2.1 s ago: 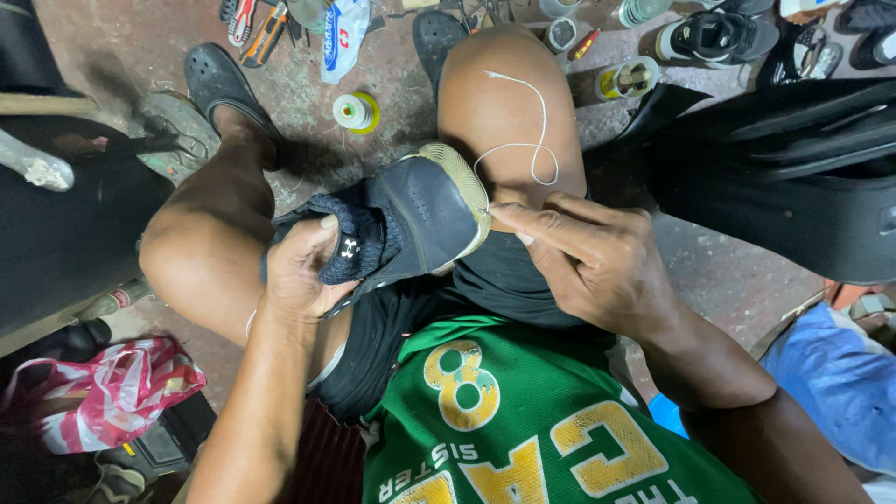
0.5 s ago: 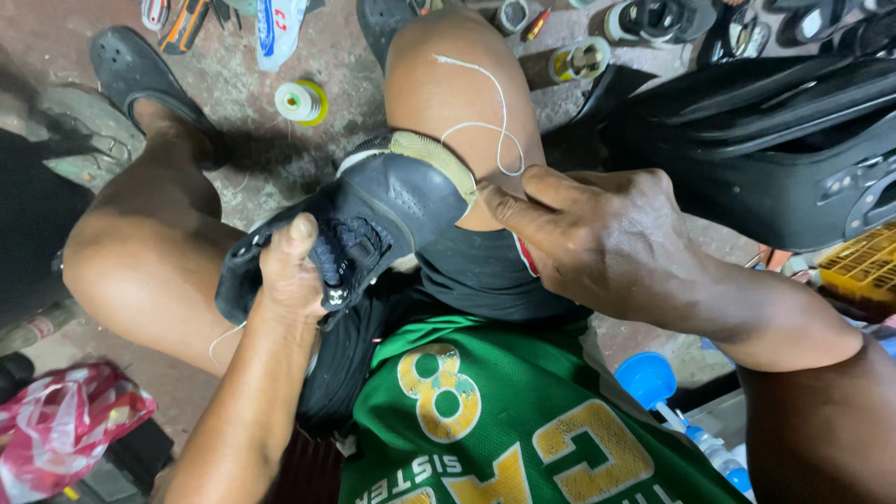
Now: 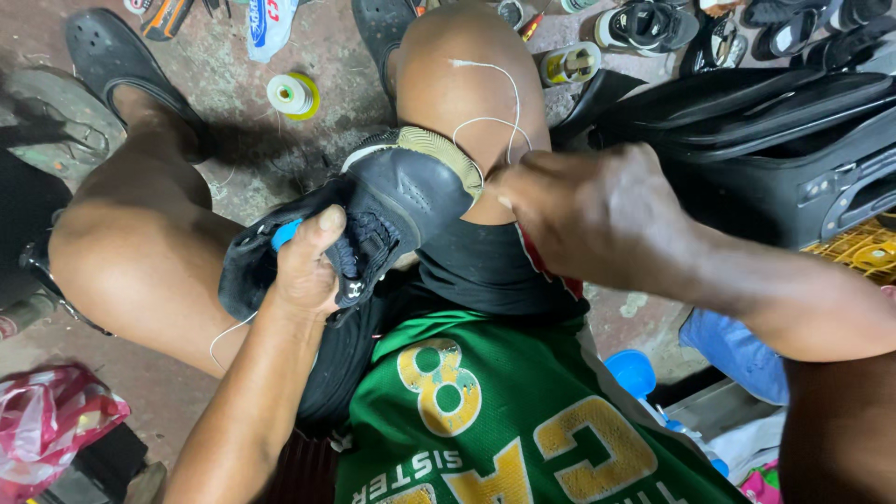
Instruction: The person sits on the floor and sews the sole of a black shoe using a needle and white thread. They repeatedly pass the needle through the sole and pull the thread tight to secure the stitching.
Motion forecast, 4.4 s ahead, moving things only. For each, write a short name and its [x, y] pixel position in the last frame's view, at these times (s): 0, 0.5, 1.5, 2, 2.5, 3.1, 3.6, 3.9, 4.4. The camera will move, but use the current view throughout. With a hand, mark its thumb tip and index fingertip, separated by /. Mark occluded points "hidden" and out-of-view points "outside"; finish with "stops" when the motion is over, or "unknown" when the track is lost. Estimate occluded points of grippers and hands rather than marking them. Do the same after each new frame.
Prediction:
black sneaker: [361, 220] [354, 222] [302, 228] [299, 252] [305, 232] [352, 223] [357, 232] [349, 234] [344, 235]
wooden-handled stitching awl: hidden hidden [534, 220] [534, 220] [534, 220] [522, 218] [512, 216] [510, 209] [495, 208]
white thread: [512, 126] [512, 126] [191, 356] [308, 286] [268, 318] [507, 109] [504, 124] [497, 124] [493, 126]
left hand: [332, 215]/[386, 187] [341, 220]/[388, 183] [79, 434]/[93, 439] [278, 318]/[264, 301] [191, 372]/[205, 363] [342, 251]/[348, 244] [338, 278]/[341, 274] [341, 269]/[341, 265] [341, 265]/[339, 262]
right hand: [525, 205]/[497, 182] [495, 196]/[483, 180] [262, 310]/[197, 236] [320, 270]/[261, 212] [321, 275]/[265, 228] [392, 315]/[364, 225] [550, 222]/[533, 213] [541, 217]/[541, 206] [540, 229]/[517, 203]

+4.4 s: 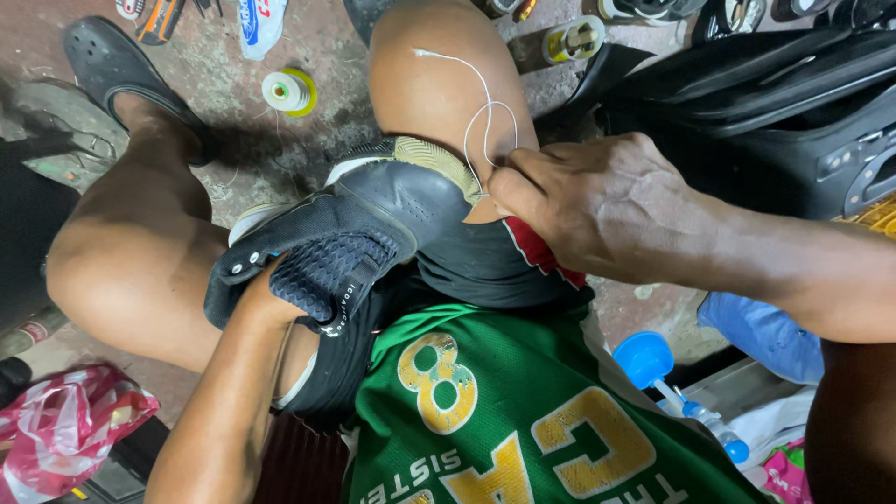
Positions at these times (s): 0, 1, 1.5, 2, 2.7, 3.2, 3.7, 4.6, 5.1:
black sneaker: [347, 228] [349, 220] [342, 224] [357, 226] [325, 235] [357, 228] [350, 225] [342, 227] [321, 238]
wooden-handled stitching awl: [487, 195] hidden hidden hidden [526, 181] [543, 220] [529, 212] [509, 198] [500, 189]
white thread: [490, 109] [484, 103] [488, 127] [493, 151] [503, 166] [511, 178] [480, 167] [248, 340] [199, 366]
left hand: [345, 258]/[344, 255] [352, 250]/[348, 245] [341, 255]/[334, 249] [377, 300]/[351, 290] [453, 208]/[441, 179] [510, 248]/[517, 133] [521, 246]/[467, 122] [289, 340]/[227, 329] [220, 364]/[223, 363]
right hand: [535, 214]/[510, 188] [517, 206]/[514, 192] [503, 218]/[584, 168] [541, 202]/[612, 176] [501, 233]/[482, 142] [523, 246]/[529, 217] [715, 73]/[706, 59] [455, 226]/[476, 154] [448, 219]/[473, 153]

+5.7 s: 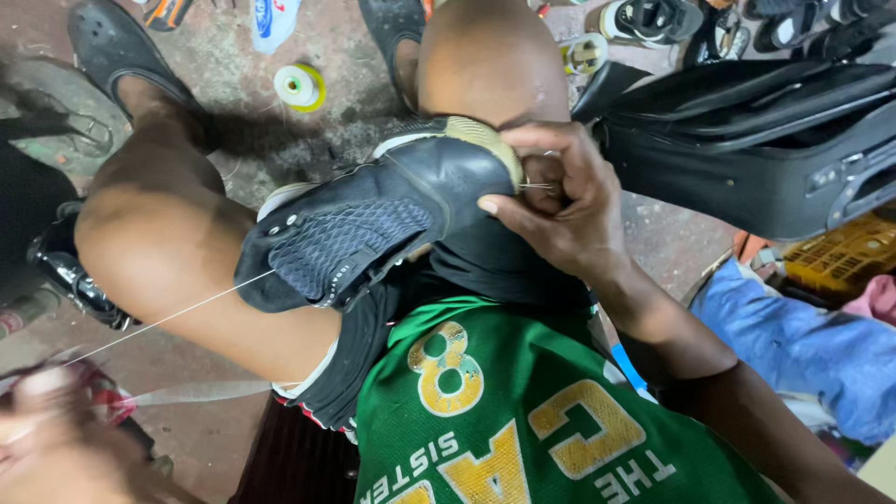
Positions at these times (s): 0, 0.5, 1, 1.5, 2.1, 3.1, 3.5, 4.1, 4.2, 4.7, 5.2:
wooden-handled stitching awl: [549, 188] [538, 180] [561, 199] [609, 194] hidden [586, 147] [559, 160] [523, 178] stops
white thread: [175, 316] [219, 312] [518, 174] [527, 201] [510, 151] [527, 152] [524, 118] stops
left hand: [94, 368]/[83, 381] [298, 302]/[280, 277] [327, 266]/[326, 254] [328, 278]/[328, 260] [319, 295]/[295, 311] [311, 200]/[353, 187] [293, 149]/[346, 173] [301, 160]/[359, 166] [304, 163]/[359, 167] [315, 174]/[361, 171] [358, 212]/[372, 176]
right hand: [485, 198]/[512, 141] [478, 203]/[502, 138] [545, 248]/[570, 131] [569, 193]/[577, 191] [467, 212]/[495, 206] [612, 106]/[578, 113] [610, 172]/[592, 140] [559, 195]/[537, 168] [560, 197]/[538, 167] [564, 195]/[541, 163] [572, 206]/[541, 161]

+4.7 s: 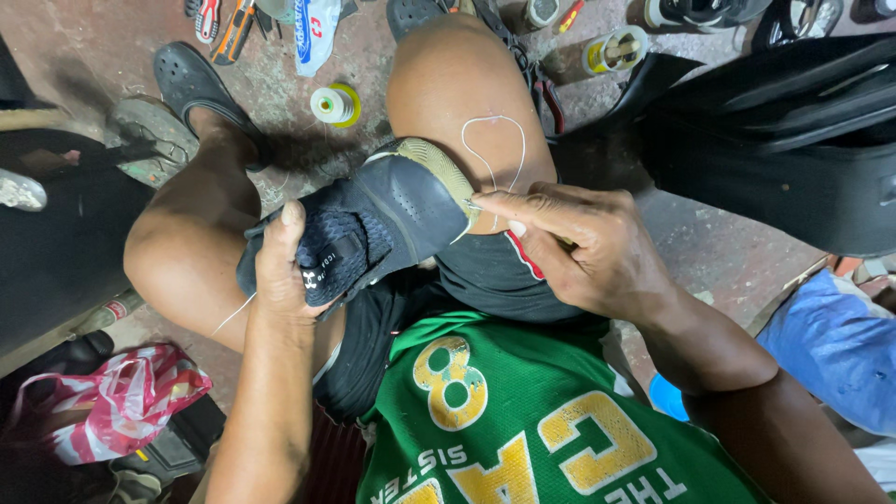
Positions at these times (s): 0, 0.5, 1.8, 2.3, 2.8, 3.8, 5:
black sneaker: [364, 224] [363, 222] [352, 227] [346, 231] [246, 251] [270, 240] [386, 225]
wooden-handled stitching awl: [476, 206] [476, 204] [449, 202] [434, 229] [411, 272] [411, 272] [449, 244]
white thread: [494, 140] [494, 140] [494, 140] [494, 140] [239, 317] [280, 305] [531, 146]
left hand: [291, 204]/[348, 195] [329, 238]/[359, 199] [331, 250]/[390, 196] [320, 232]/[376, 199] [157, 367]/[180, 389] [217, 329]/[228, 321] [378, 260]/[381, 242]
right hand: [517, 223]/[485, 193] [526, 235]/[485, 190] [472, 241]/[462, 220] [452, 208]/[441, 190] [273, 344]/[217, 284] [268, 305]/[220, 286] [516, 246]/[486, 222]

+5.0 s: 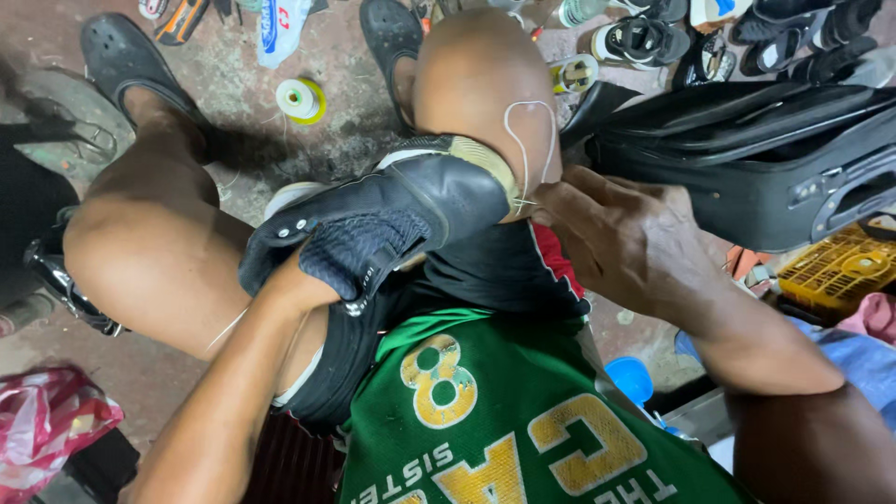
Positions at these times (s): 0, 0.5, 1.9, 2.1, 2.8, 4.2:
black sneaker: [381, 217] [368, 226] [353, 224] [355, 227] [349, 234] [400, 202]
wooden-handled stitching awl: [532, 204] [510, 183] hidden hidden [537, 182] [646, 174]
white thread: [526, 147] [505, 140] [500, 130] [497, 127] [516, 151] [610, 115]
left hand: [372, 252]/[374, 234] [366, 249]/[368, 233] [367, 248]/[370, 232] [376, 242]/[379, 227] [343, 265]/[343, 247] [520, 204]/[526, 187]
right hand: [558, 222]/[535, 197] [551, 207]/[530, 199] [516, 211]/[513, 195] [516, 206]/[518, 188] [533, 192]/[607, 163] [569, 221]/[587, 182]

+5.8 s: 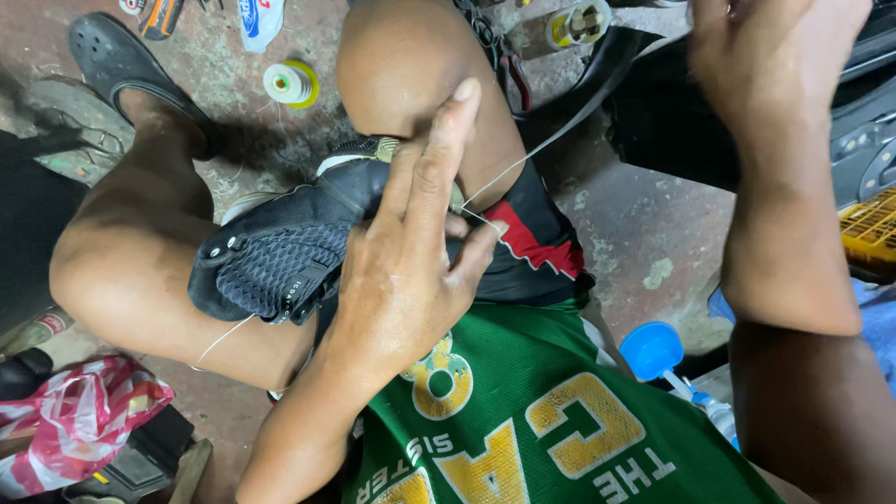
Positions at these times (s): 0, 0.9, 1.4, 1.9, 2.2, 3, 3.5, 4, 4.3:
black sneaker: [315, 231] [348, 219] [331, 223] [321, 231] [323, 228] [340, 222] [345, 222] [338, 224] [323, 229]
wooden-handled stitching awl: hidden [531, 193] [489, 188] [489, 191] [481, 186] [529, 218] [546, 188] [488, 230] hidden
white thread: [497, 178] [502, 196] [245, 322] [207, 312] [231, 301] [487, 188] [489, 194] [419, 178] [388, 164]
left hand: [497, 232]/[457, 87] [263, 314]/[198, 282] [230, 347]/[229, 357] [155, 350]/[152, 378] [100, 383]/[96, 397] [275, 271]/[282, 257] [278, 274]/[280, 264] [318, 282]/[298, 255] [286, 295]/[288, 289]
right hand: [706, 9]/outside [486, 242]/[490, 154] [434, 212]/[454, 159] [435, 208]/[448, 153] [431, 205]/[442, 150] [515, 262]/[515, 132] [498, 200]/[520, 198] [446, 226]/[473, 226] [396, 212]/[428, 215]

